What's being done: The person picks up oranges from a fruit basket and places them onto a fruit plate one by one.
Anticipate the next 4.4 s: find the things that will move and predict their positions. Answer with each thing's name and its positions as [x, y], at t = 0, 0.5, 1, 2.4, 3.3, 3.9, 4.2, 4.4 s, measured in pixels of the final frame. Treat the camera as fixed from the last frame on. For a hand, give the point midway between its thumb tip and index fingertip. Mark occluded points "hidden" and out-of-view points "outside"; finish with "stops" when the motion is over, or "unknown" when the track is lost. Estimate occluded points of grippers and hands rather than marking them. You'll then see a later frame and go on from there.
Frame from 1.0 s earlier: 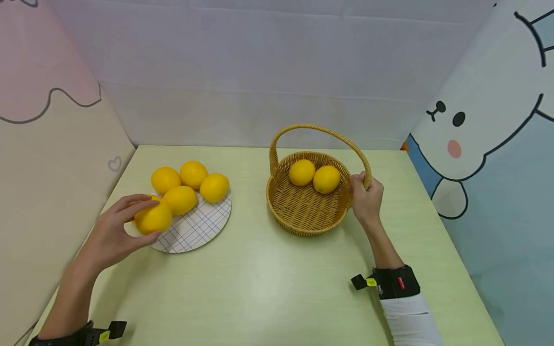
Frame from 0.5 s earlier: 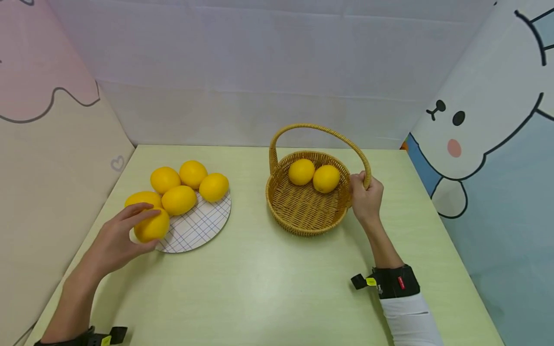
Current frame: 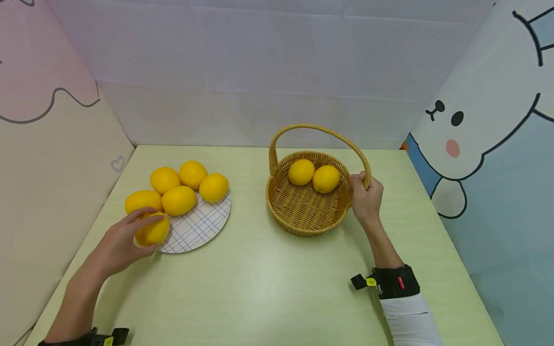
left hand: [160, 234] [163, 233] [166, 232] [183, 216] [282, 203] [319, 186] [330, 178] [336, 177]

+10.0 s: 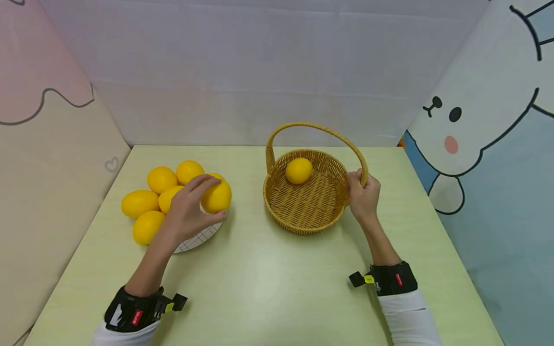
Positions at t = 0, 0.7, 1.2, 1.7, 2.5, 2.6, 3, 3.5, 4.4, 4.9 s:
yellow citrus fruit: [216, 196] [207, 208] [206, 213] stops
left hand: [221, 197] [208, 206] [208, 211] [209, 210] [213, 203] [215, 201] [223, 192] [238, 186] [318, 179] [321, 171]

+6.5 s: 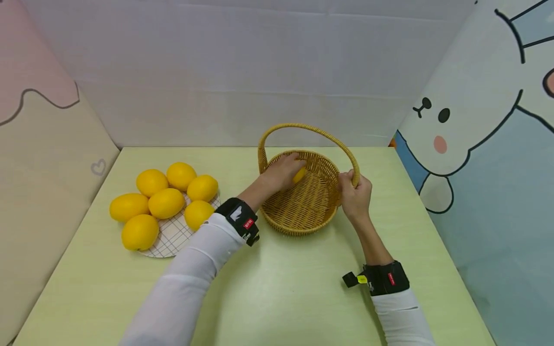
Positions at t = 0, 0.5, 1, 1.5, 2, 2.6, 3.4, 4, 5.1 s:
yellow citrus fruit: [295, 172] [296, 172] [297, 173] [290, 171] [275, 176] [234, 184] [167, 216] [164, 230] [172, 237]
left hand: [301, 172] [302, 174] [303, 174] [296, 173] [281, 178] [239, 188] [174, 219] [170, 232] [178, 234]

